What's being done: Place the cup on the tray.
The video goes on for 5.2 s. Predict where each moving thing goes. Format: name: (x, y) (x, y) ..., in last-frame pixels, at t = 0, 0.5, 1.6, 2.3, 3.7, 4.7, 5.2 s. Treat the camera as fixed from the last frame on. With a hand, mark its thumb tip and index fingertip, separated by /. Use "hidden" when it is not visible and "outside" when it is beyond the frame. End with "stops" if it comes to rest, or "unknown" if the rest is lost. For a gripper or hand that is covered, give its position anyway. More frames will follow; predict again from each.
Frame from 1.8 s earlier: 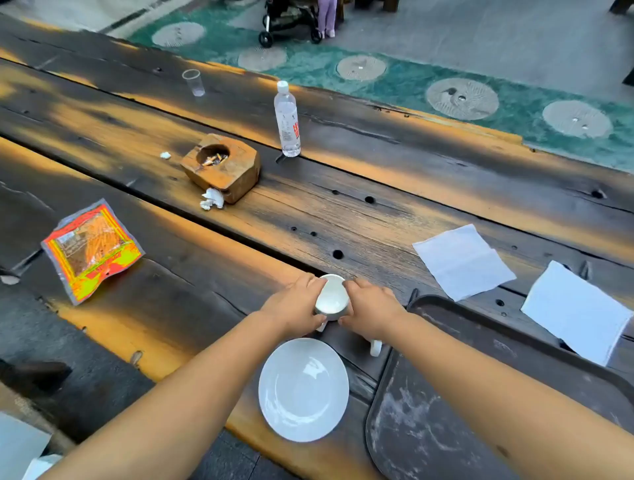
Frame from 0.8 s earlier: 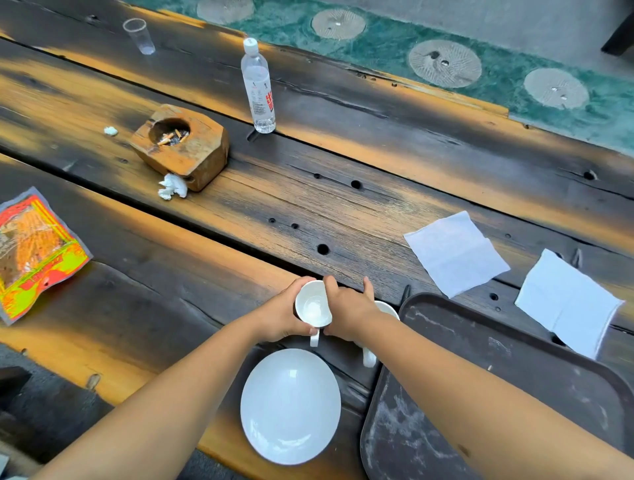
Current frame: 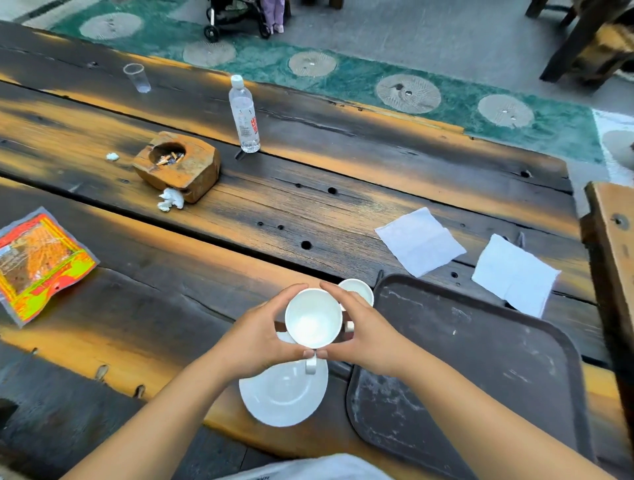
white ceramic mug: (314, 319) (407, 370) (596, 391) (554, 353) (547, 353) stops
left hand: (320, 351)/(311, 281) (412, 425)/(409, 339) (620, 432)/(601, 364) (582, 379)/(557, 331) (571, 379)/(554, 329) (551, 478)/(511, 383) outside/(460, 396)
right hand: (312, 350)/(317, 280) (410, 418)/(430, 346) (621, 431)/(633, 380) (568, 377)/(584, 342) (562, 377)/(572, 341) outside/(572, 401) outside/(516, 406)

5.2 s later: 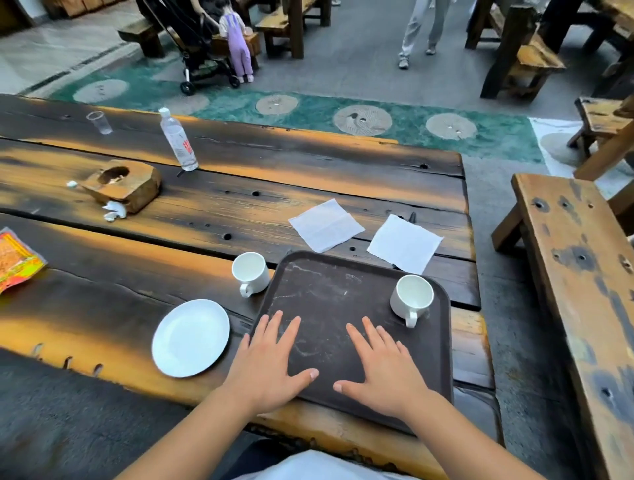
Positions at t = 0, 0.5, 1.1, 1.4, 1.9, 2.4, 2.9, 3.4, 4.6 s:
white ceramic mug: (251, 272) (251, 272) (251, 272) (251, 272) (251, 271) (246, 269) (256, 268) (310, 277) (337, 281)
left hand: (314, 369)/(297, 313) (258, 341)/(247, 297) (223, 293)/(223, 262) (233, 280)/(236, 250) (244, 281)/(251, 252) (238, 282)/(248, 251) (249, 284)/(255, 248) (303, 291)/(309, 254) (333, 294)/(333, 262)
right hand: (335, 384)/(349, 322) (276, 356)/(292, 307) (242, 305)/(263, 274) (241, 282)/(265, 255) (247, 279)/(256, 252) (238, 277)/(253, 255) (247, 276)/(265, 246) (303, 288)/(319, 262) (334, 294)/(348, 263)

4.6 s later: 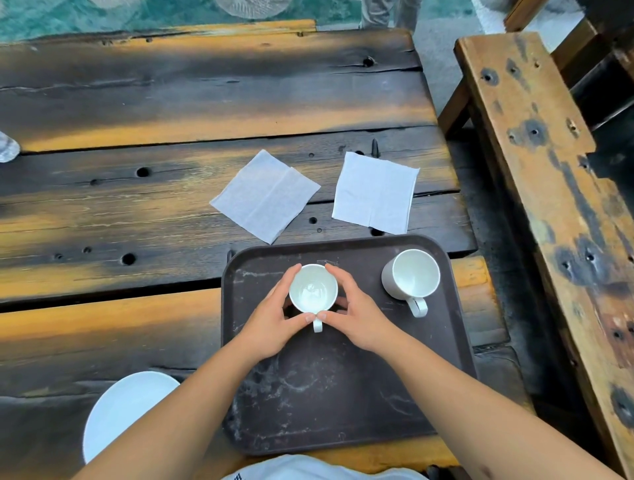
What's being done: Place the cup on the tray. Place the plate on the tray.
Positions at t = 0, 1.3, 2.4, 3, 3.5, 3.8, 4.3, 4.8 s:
white round plate: (127, 414) (127, 414) (148, 424) (164, 419) (216, 402) (262, 388) (306, 372) (311, 364)
left hand: (315, 314)/(300, 265) (266, 351)/(242, 294) (115, 479)/(86, 448) (103, 470)/(88, 444) (151, 444)/(147, 412) (201, 422)/(209, 380) (253, 390)/(269, 359) (268, 380)/(274, 343)
right hand: (317, 315)/(322, 266) (285, 358)/(308, 285) (170, 437)/(168, 379) (189, 405)/(174, 381) (244, 408)/(223, 370) (297, 404)/(281, 368) (347, 389)/(334, 354) (354, 377)/(340, 341)

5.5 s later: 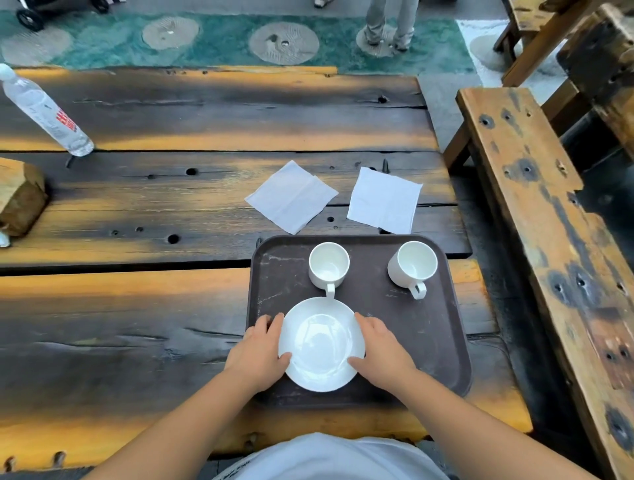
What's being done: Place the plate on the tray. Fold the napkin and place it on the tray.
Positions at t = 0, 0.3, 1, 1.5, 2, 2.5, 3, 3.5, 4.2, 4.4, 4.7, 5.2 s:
white paper napkin: (291, 197) (291, 197) (291, 197) (291, 197) (290, 195) (295, 205) (290, 206) (291, 209) (282, 215) (285, 217) (292, 223) (290, 221)
left hand: (290, 350)/(280, 310) (297, 348)/(284, 296) (314, 304)/(289, 251) (299, 244)/(274, 213) (289, 216)/(271, 196) (277, 215)/(274, 190) (275, 215)/(273, 193) (274, 213)/(271, 190) (251, 178)/(249, 179) (265, 197)/(263, 191) (266, 204)/(265, 200) (265, 205)/(263, 203)
right hand: (350, 358)/(352, 314) (337, 359)/(350, 297) (322, 314)/(338, 244) (314, 258)/(321, 207) (308, 214)/(311, 183) (305, 190)/(304, 170) (302, 188)/(307, 170) (300, 180)/(298, 180) (306, 211)/(299, 209) (296, 218)/(299, 215) (311, 202)/(311, 194) (312, 204)/(310, 200)

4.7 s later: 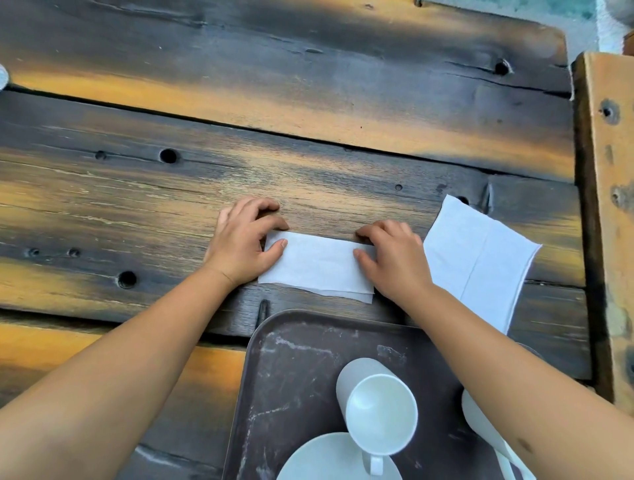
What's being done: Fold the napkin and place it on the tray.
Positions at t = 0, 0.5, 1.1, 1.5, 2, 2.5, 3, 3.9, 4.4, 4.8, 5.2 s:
white paper napkin: (319, 265) (317, 264) (344, 282) (405, 371) outside outside outside outside outside (436, 467) (435, 466)
left hand: (283, 242)/(283, 228) (283, 243)/(279, 235) (297, 274)/(292, 276) (342, 382)/(338, 409) outside outside outside outside outside outside outside
right hand: (357, 249)/(359, 232) (358, 256)/(358, 248) (388, 293)/(395, 293) (490, 411)/(511, 422) outside outside outside outside outside outside outside

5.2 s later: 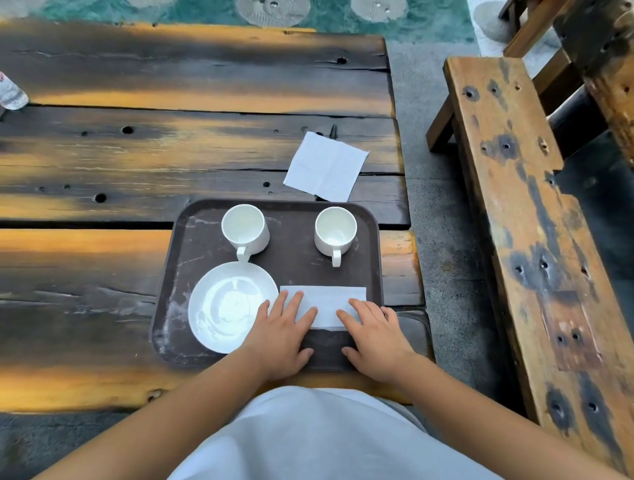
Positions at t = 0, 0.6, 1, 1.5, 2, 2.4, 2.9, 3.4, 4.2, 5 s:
white paper napkin: (326, 166) (326, 166) (326, 166) (325, 167) (325, 172) (328, 174) (326, 175) (327, 180) (336, 171) (337, 185)
left hand: (311, 347)/(313, 304) (323, 229)/(306, 184) (316, 183)/(302, 165) (323, 182)/(314, 168) (313, 179)/(309, 160) (306, 179)/(313, 153) (306, 175)/(309, 148) (305, 145)/(301, 142) (309, 148)/(307, 147) (314, 169)/(310, 159)
right hand: (343, 347)/(339, 310) (327, 240)/(341, 193) (333, 191)/(339, 159) (332, 169)/(331, 152) (338, 175)/(341, 153) (342, 172)/(350, 154) (346, 164)/(355, 147) (349, 146)/(351, 144) (364, 154)/(363, 150) (362, 174)/(364, 166)

